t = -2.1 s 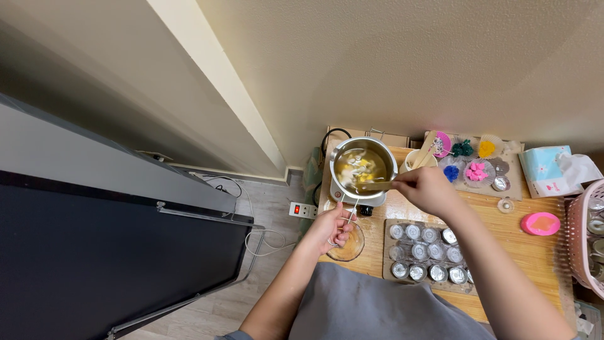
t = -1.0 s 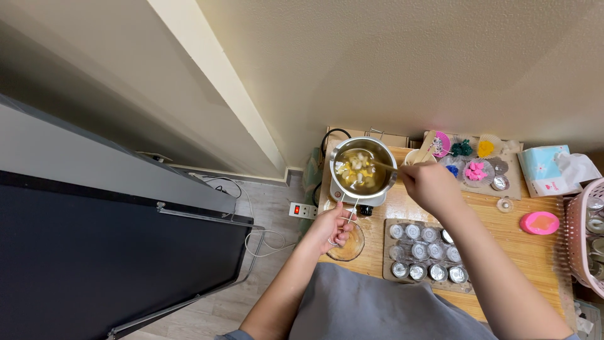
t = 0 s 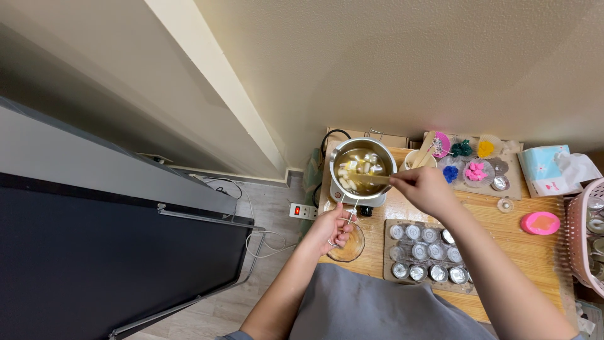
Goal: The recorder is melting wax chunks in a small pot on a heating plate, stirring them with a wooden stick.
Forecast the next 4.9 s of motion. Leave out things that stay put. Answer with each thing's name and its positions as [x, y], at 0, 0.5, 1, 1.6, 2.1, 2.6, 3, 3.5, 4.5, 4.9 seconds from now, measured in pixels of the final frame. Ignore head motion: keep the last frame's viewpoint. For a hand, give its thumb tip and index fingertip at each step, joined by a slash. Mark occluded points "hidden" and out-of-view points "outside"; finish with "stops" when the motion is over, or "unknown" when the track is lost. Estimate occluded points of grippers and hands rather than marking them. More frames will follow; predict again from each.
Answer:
wooden stirring stick: [376, 179] [386, 183] [388, 170] [389, 170] [387, 160] [377, 169] [384, 178] [386, 164] [386, 174] [371, 175]
right hand: [392, 182]/[392, 179] [399, 184]/[400, 181] [403, 174]/[404, 172] [403, 172]/[407, 172] [400, 168]/[403, 166] [395, 174]/[396, 172] [397, 183]/[396, 181] [402, 171]/[404, 168] [401, 177]/[400, 171] [380, 183]/[379, 178]

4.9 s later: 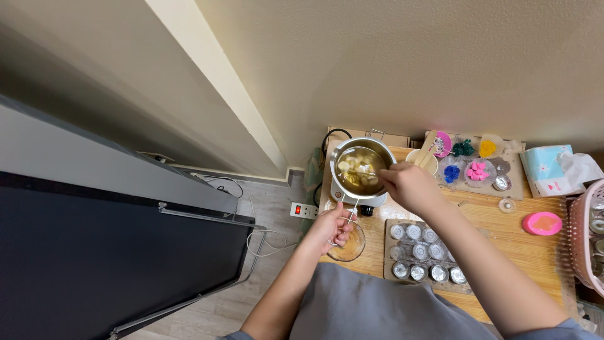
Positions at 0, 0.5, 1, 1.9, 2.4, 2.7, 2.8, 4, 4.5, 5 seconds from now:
wooden stirring stick: [372, 174] [380, 186] [386, 174] [378, 186] [388, 186] [365, 178] [366, 174] [382, 187] [383, 169] [375, 171]
left hand: [339, 201]/[353, 220] [341, 202]/[354, 220] [341, 202]/[354, 221] [340, 202]/[353, 220] [355, 220]/[342, 205] [355, 220]/[339, 199] [355, 219]/[338, 198] [351, 218]/[335, 192] stops
right hand: [382, 182]/[380, 177] [395, 191]/[394, 187] [403, 179]/[399, 177] [387, 194]/[384, 191] [396, 189]/[399, 192] [376, 185]/[380, 183] [378, 181]/[380, 177] [399, 195]/[398, 192] [396, 177]/[393, 175] [382, 185]/[378, 184]

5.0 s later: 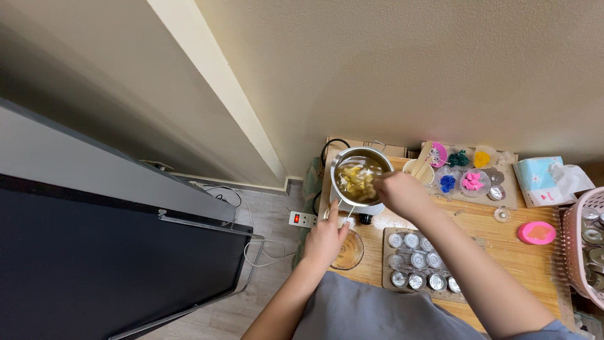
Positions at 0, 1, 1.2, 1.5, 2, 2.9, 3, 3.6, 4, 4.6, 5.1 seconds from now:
wooden stirring stick: [372, 179] [385, 183] [370, 192] [373, 178] [375, 192] [369, 182] [377, 173] [367, 185] [383, 187] [386, 181] [370, 174]
right hand: [379, 193]/[375, 192] [399, 187]/[393, 187] [384, 198]/[384, 200] [380, 187]/[382, 188] [385, 195]/[386, 199] [377, 192]/[374, 190] [382, 185]/[379, 181] [379, 194]/[377, 194] [401, 191]/[401, 195] [399, 184]/[399, 187] [378, 188]/[376, 189]

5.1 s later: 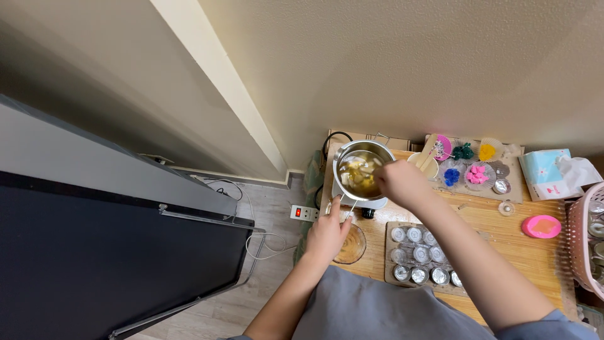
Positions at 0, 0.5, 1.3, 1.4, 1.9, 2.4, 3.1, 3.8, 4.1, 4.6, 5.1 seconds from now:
wooden stirring stick: [372, 168] [385, 186] [376, 189] [371, 184] [388, 184] [375, 170] [366, 172] [372, 181] [384, 175] [368, 179] [386, 186]
right hand: [380, 182]/[378, 182] [400, 186]/[399, 189] [392, 192]/[388, 192] [383, 191]/[383, 192] [406, 185]/[407, 188] [385, 177]/[385, 176] [380, 177]/[383, 173] [386, 192]/[386, 185] [401, 182]/[402, 177] [381, 190]/[380, 183] [400, 189]/[400, 186]

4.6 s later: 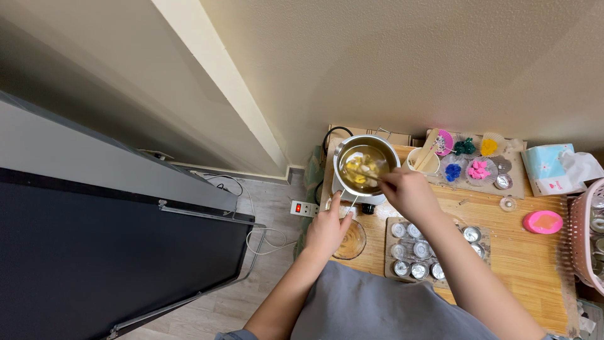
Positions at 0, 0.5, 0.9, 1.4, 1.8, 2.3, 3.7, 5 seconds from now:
wooden stirring stick: [369, 176] [386, 182] [373, 168] [376, 185] [381, 163] [374, 174] [386, 180] [388, 167]
right hand: [382, 186]/[381, 180] [401, 185]/[401, 183] [384, 178]/[384, 174] [390, 193]/[390, 188] [397, 172]/[397, 170] [386, 181]/[386, 177] [397, 181]/[398, 179] [396, 173]/[397, 171]

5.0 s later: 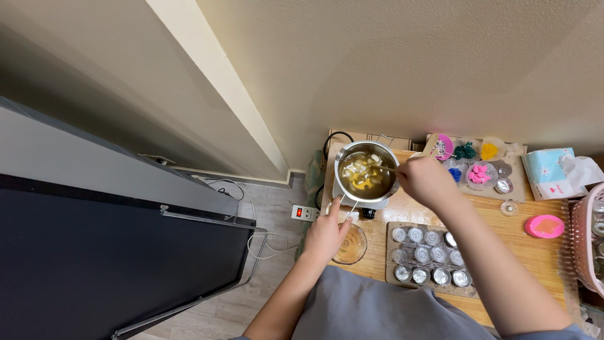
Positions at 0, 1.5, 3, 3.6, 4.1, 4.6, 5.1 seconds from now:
wooden stirring stick: [388, 169] [387, 167] [380, 167] [369, 182] [388, 185] [388, 171] [372, 183]
right hand: [396, 175]/[397, 173] [395, 175]/[399, 177] [384, 180]/[390, 182] [380, 191]/[381, 190] [400, 187]/[401, 188] [399, 178]/[399, 180] [380, 191]/[378, 188]

